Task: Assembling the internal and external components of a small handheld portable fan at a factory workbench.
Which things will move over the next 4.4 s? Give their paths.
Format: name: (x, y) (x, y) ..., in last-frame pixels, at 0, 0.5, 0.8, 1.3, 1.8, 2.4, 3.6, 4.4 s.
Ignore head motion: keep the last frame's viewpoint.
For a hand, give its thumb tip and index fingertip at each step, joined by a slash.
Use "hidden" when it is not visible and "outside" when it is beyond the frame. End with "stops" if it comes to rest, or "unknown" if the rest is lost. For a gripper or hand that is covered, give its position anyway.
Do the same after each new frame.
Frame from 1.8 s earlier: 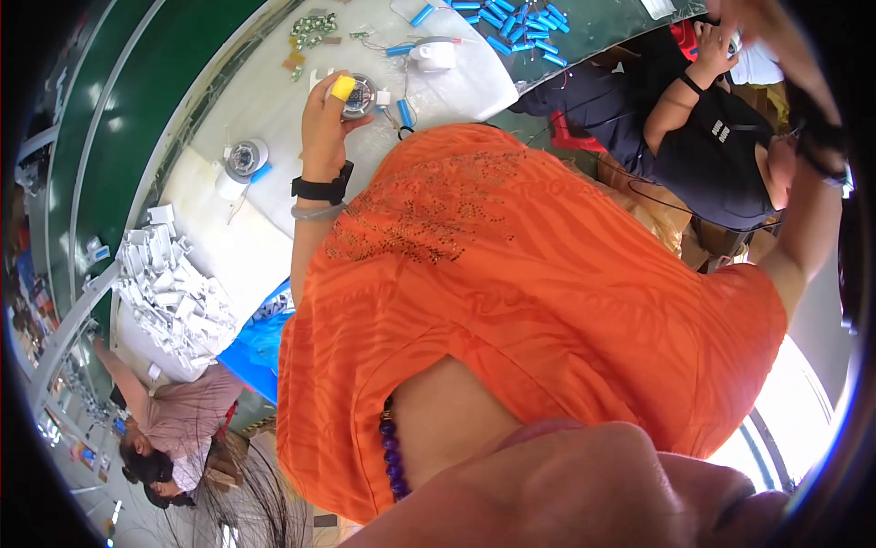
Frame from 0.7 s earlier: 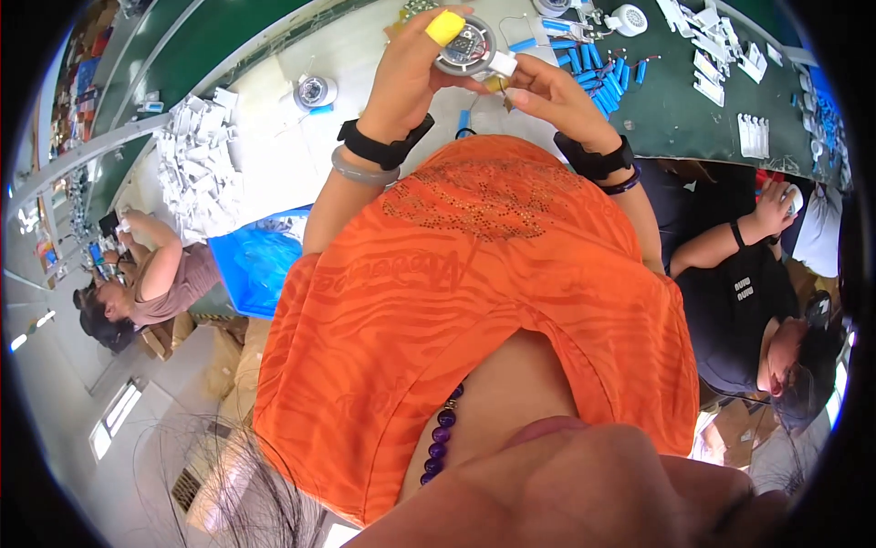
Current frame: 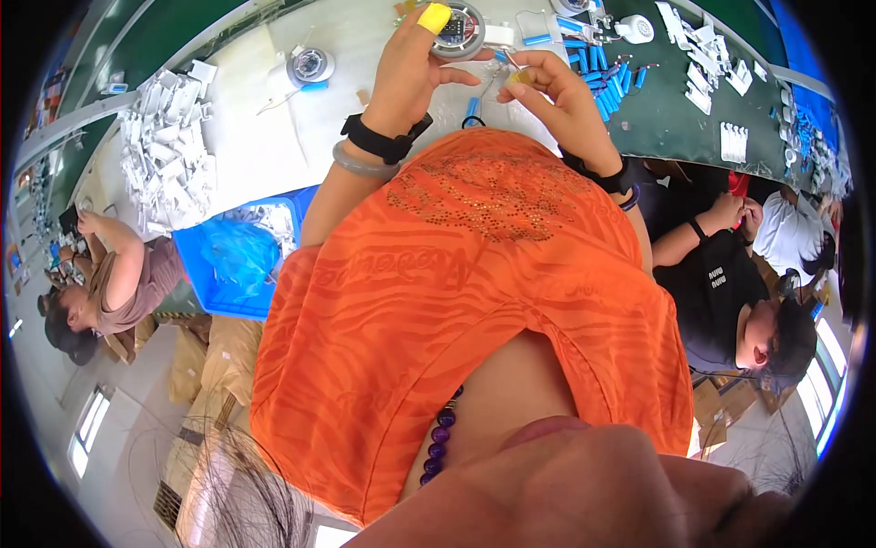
white fan head with grey display rim and wired circuit board: (457, 30) (466, 43) (472, 48) (468, 51) (449, 102) (447, 189) (452, 116) (454, 115)
left hand: (430, 12)/(461, 10) (443, 23)/(471, 17) (445, 29)/(467, 17) (434, 28)/(466, 19) (444, 83)/(465, 16) (463, 273)/(507, 67) (439, 64)/(474, 84) (440, 67)/(483, 98)
right hand: (515, 91)/(506, 64) (517, 105)/(508, 81) (520, 110)/(508, 88) (517, 114)/(503, 91) (552, 145)/(536, 120) (559, 216)/(538, 190) (490, 75)/(478, 61) (496, 64)/(479, 58)

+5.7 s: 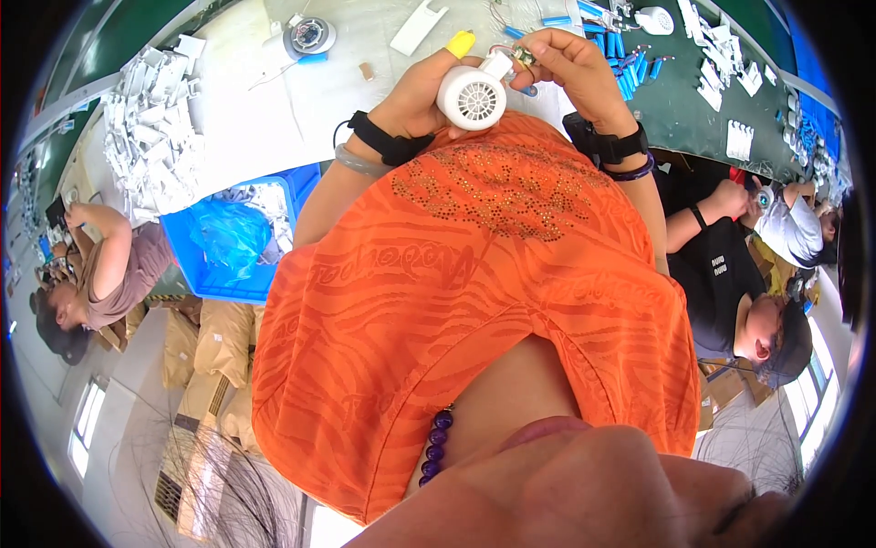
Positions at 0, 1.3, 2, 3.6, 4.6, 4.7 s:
white fan head with grey display rim and wired circuit board: (472, 96) (427, 86) hidden (417, 82) stops
white fan head with wired battery handle: outside outside outside (507, 13) (536, 10) (537, 11)
left hand: (462, 42)/(507, 83) (431, 68)/(431, 38) (471, 64)/(476, 44) (507, 30)/outside (523, 42)/(549, 5) (522, 42)/(549, 4)
right hand: (536, 45)/(514, 47) (656, 31)/(648, 24) (590, 1)/outside (538, 57)/(532, 70) (565, 41)/(572, 26) (564, 41)/(570, 26)

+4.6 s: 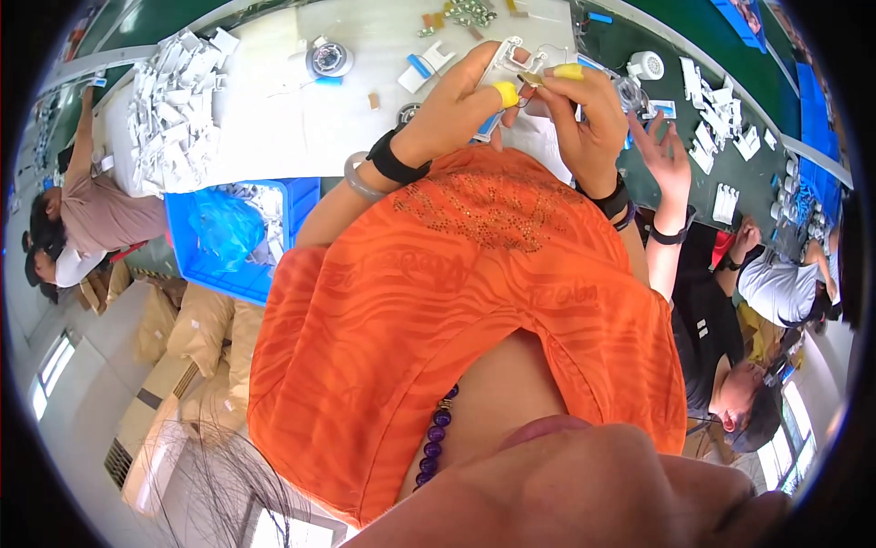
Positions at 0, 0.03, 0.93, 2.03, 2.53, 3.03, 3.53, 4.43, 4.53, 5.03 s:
white fan head with wired battery handle: (509, 66) (509, 66) (527, 76) (485, 70) outside outside stops
white fan head with wired battery handle: (632, 97) (632, 97) (632, 97) (632, 97) (612, 86) (625, 104) (647, 119) (582, 148) (582, 154) (587, 146)
left hand: (502, 93)/(533, 60) (501, 94)/(532, 59) (514, 103)/(533, 75) (487, 32)/(503, 35) outside (421, 4)/outside (536, 72)/(557, 52) (553, 125)/(562, 120) (558, 141)/(568, 135) (576, 143)/(592, 102)
right hand: (542, 94)/(547, 81) (541, 95)/(546, 81) (536, 102)/(542, 88) (559, 82)/(564, 66) (619, 77)/(639, 84) (623, 87)/(634, 84) (664, 89)/(657, 85) (599, 111)/(591, 80) (593, 115)/(585, 82) (594, 117)/(585, 92)

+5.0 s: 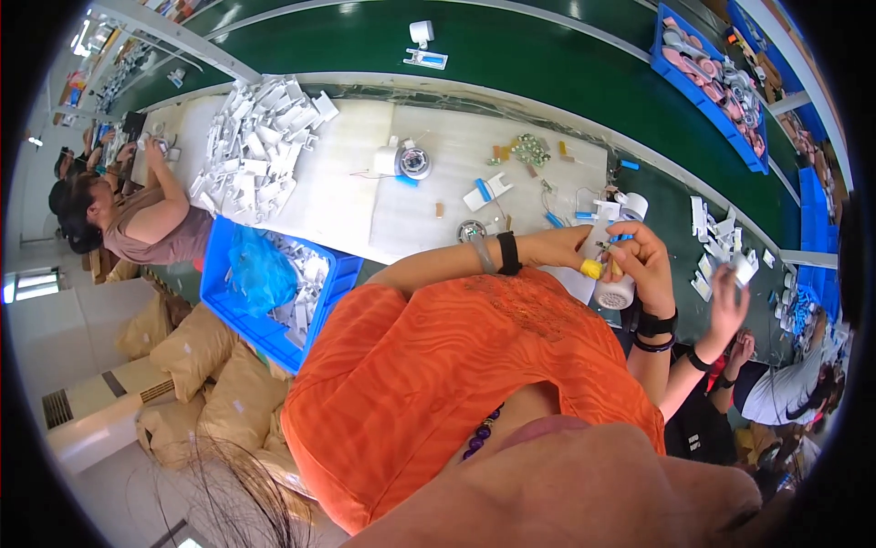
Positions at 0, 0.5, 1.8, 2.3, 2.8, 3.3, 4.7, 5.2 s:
white fan head with wired battery handle: (606, 274) (599, 214) (598, 218) (600, 219) (601, 218) (595, 222) (537, 147) (496, 66)
white fan head with wired battery handle: (628, 207) (628, 207) (628, 207) (628, 207) (628, 207) (628, 207) (611, 208) (608, 201)
left hand: (598, 272)/(614, 241) (575, 225)/(582, 218) (580, 232)/(603, 220) (579, 234)/(602, 221) (576, 233)/(599, 225) (586, 234)/(598, 223) (537, 149)/(537, 142) (490, 60)/(482, 40)
right hand: (615, 251)/(611, 232) (608, 242)/(609, 240) (598, 240)/(603, 230) (599, 240)/(603, 229) (599, 241)/(604, 231) (594, 244)/(601, 234) (612, 197)/(616, 194) (619, 205)/(614, 204)

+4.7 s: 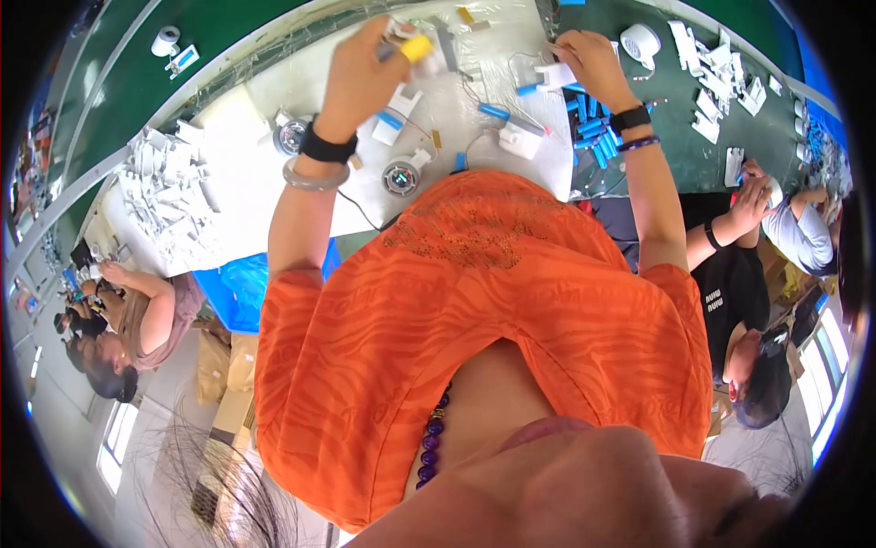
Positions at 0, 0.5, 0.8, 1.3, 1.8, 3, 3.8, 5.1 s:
white fan head with wired battery handle: (418, 48) (201, 100) (129, 144) stops
white fan head with wired battery handle: (561, 73) (549, 92) (491, 118) (472, 162) (494, 193) (498, 192) (491, 166) (214, 32)
white fan head with wired battery handle: hidden hidden hidden (581, 77) (581, 77) (581, 77) (581, 77) (593, 112)
left hand: (418, 52)/(415, 39) outside (509, 139)/(516, 70) (485, 162)/(488, 122) (492, 164)/(499, 134) (498, 190)/(515, 144) (484, 157)/(494, 144) (511, 103)/(515, 44)
right hand: (560, 51)/(563, 46) (570, 81)/(563, 78) (534, 122)/(532, 104) (523, 144)/(523, 135) (529, 158)/(531, 151) (519, 175)/(522, 172) (506, 162)/(507, 158) (619, 96)/(617, 74)

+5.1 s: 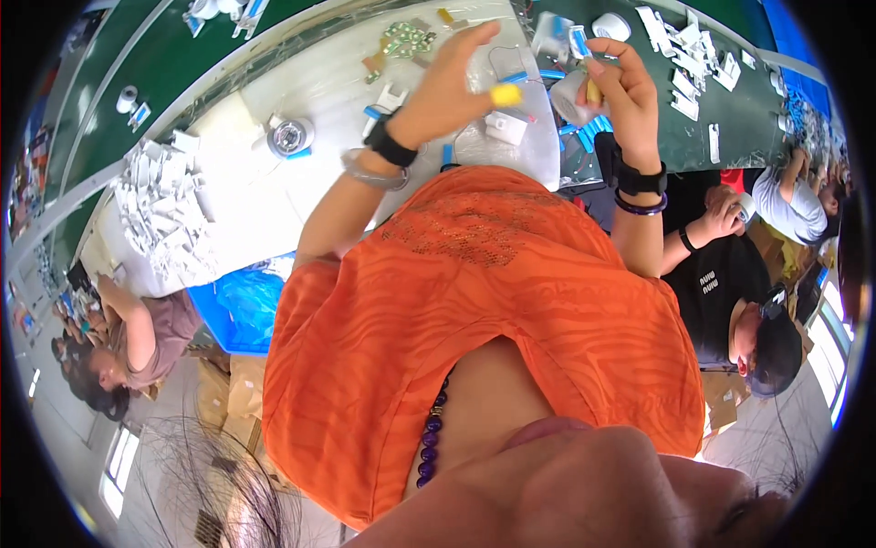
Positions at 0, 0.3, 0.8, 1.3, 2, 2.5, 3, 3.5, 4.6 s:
white fan head with wired battery handle: (572, 85) (536, 130) (498, 130) (485, 150) (512, 157) (512, 165) (510, 158) (363, 4) (219, 26)
white fan head with wired battery handle: hidden hidden hidden hidden hidden (628, 111) (628, 111) (631, 72) (547, 138)
left hand: (494, 85)/(493, 29) (523, 134)/(535, 86) (505, 125)/(505, 111) (476, 101)/(512, 98) (493, 153)/(525, 113) (512, 152)/(522, 106) (500, 137)/(511, 109) outside (535, 136)/(546, 90)
right hand: (594, 65)/(589, 47) (557, 117)/(544, 82) (536, 129)/(539, 119) (530, 127)/(539, 114) (529, 141)/(535, 133) (525, 142)/(532, 135) (518, 140)/(520, 131) (620, 77)/(619, 66) (567, 130)/(558, 118)

